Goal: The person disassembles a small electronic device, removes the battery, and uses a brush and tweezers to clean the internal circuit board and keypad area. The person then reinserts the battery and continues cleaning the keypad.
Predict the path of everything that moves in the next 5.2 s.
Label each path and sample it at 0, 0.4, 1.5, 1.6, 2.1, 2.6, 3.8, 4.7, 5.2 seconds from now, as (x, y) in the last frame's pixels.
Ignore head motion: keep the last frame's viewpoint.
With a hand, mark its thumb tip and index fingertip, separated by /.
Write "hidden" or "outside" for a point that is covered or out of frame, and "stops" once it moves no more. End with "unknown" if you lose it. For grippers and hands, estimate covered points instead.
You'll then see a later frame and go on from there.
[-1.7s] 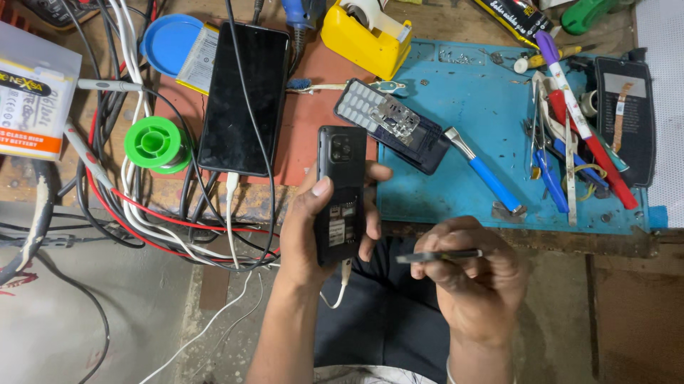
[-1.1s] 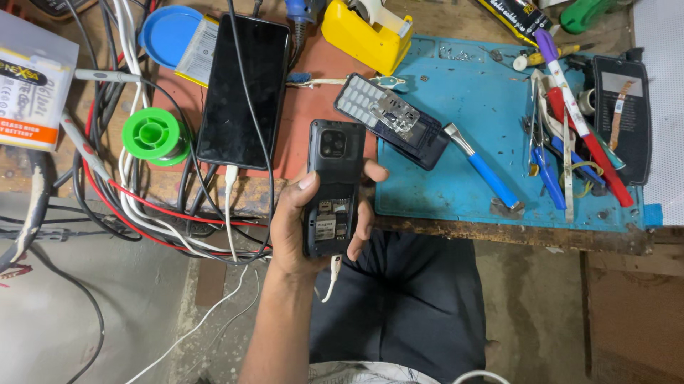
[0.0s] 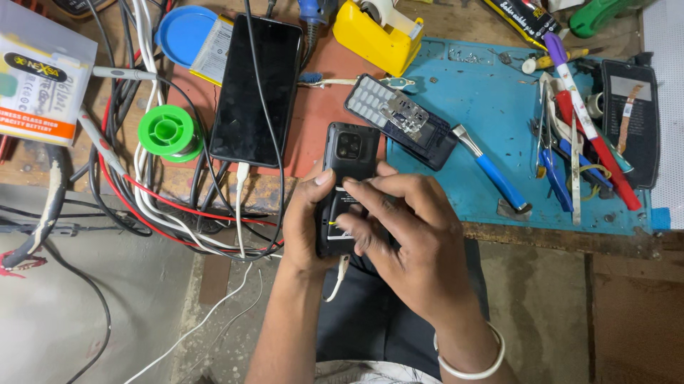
black keypad phone: (348, 187) (354, 189) (416, 190) (404, 193) (375, 179) (373, 169) (359, 168) stops
curved metal tweezers: (540, 128) (540, 128) (540, 128) (540, 128) (540, 128) (540, 122) (450, 228) (456, 250) (441, 241)
white charging cable: (327, 299) (329, 297) (368, 275) (369, 273) (369, 272) (364, 270) (373, 251) stops
left hand: (324, 171)/(365, 159) (334, 175)/(377, 158) (397, 217)/(400, 187) (391, 221)/(393, 194) (385, 207)/(381, 185) (384, 188)/(377, 175) (360, 191)/(362, 172) (371, 188)/(370, 171) (370, 187)/(369, 170)
right hand: (336, 229)/(348, 180) (349, 265)/(357, 185) (417, 234)/(413, 215) (410, 233)/(407, 227) (446, 209)/(459, 187) (539, 143)/(559, 144) (440, 222)/(456, 206) (437, 236)/(447, 232) (428, 234)/(438, 229)

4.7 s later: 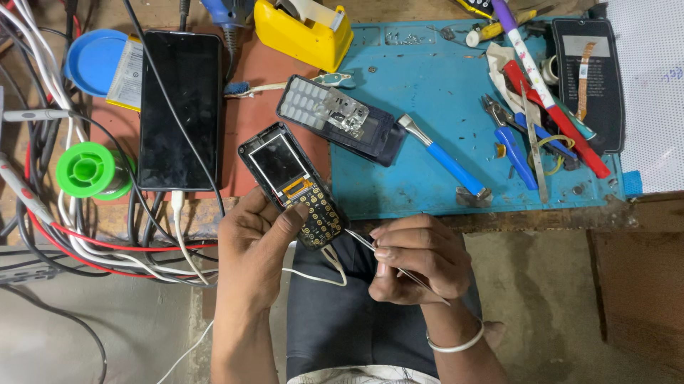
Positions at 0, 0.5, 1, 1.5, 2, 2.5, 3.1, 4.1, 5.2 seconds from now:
curved metal tweezers: (397, 266) (381, 257) (381, 251) (372, 244) (369, 249) (368, 250) (369, 248) (369, 252) (371, 254)
white charging cable: (315, 278) (316, 280) (317, 279) (314, 281) (308, 287) stops
right hand: (377, 252)/(384, 247) (368, 250)/(375, 246) (362, 242)/(368, 237) (359, 241)/(361, 235) (355, 244)/(355, 240) stops

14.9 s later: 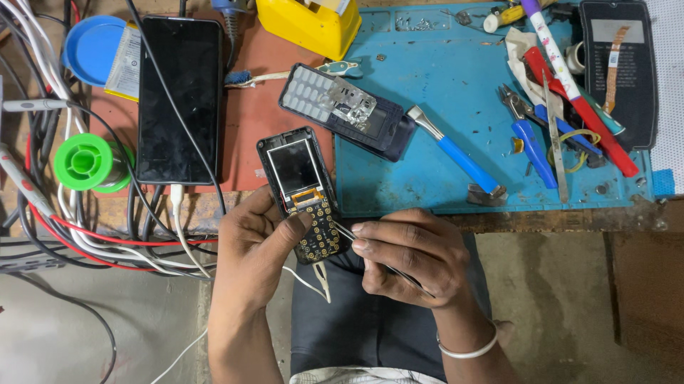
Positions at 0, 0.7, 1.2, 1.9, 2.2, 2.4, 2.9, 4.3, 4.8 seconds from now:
black keypad phone: (300, 195) (299, 195) (299, 195) (302, 196) (301, 195) (299, 196) (276, 189) (340, 214) (354, 207)
curved metal tweezers: (384, 259) (384, 259) (384, 259) (383, 260) (382, 260) (381, 261) (380, 281) (437, 226) (439, 215)
white charging cable: (306, 285) (306, 285) (306, 285) (306, 285) (305, 285) (304, 286) (303, 282) (239, 299) (260, 246)
left hand: (306, 217)/(308, 192) (307, 217)/(307, 196) (308, 216)/(308, 195) (306, 218)/(308, 197) (306, 218)/(308, 195) (305, 218)/(307, 195) (284, 213)/(286, 190) (330, 256)/(317, 233) (326, 244)/(318, 237)
right hand: (358, 250)/(359, 242) (358, 250)/(359, 242) (359, 249)/(359, 243) (359, 249)/(358, 243) (358, 249)/(359, 243) (357, 248)/(358, 243) (332, 276)/(361, 264) (377, 253)/(415, 214) (383, 245)/(422, 210)

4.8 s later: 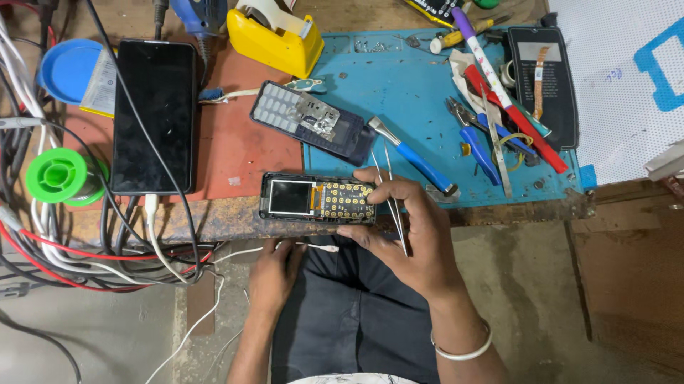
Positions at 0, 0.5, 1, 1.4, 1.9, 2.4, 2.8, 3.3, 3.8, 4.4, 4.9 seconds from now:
black keypad phone: (318, 198) (316, 199) (318, 198) (315, 203) (316, 199) (312, 203) (312, 202) (311, 202) (311, 202) (312, 203) (278, 206)
curved metal tweezers: (392, 203) (383, 205) (401, 198) (416, 164) (424, 199) (377, 208) (358, 217) (365, 214) (369, 211) (350, 224) (423, 231)
white charging cable: (237, 254) (221, 284) (201, 300) stops
left hand: (303, 250)/(295, 244) (278, 250)/(270, 247) (313, 230)/(266, 168) (326, 232)/(276, 168) (328, 227)/(282, 182) (325, 228)/(286, 185) (323, 226)/(284, 185) (323, 226)/(284, 187) (324, 227)/(283, 186) (323, 229)/(286, 187) (248, 235)/(279, 190)
right hand: (346, 233)/(377, 198) (341, 231)/(368, 199) (367, 231)/(385, 193) (410, 205)/(440, 164) (380, 183)/(397, 189) (350, 193)/(361, 180) (340, 207)/(344, 189) (341, 206)/(347, 188) (341, 204)/(345, 187) (335, 211)/(339, 190) (419, 252)/(415, 214)

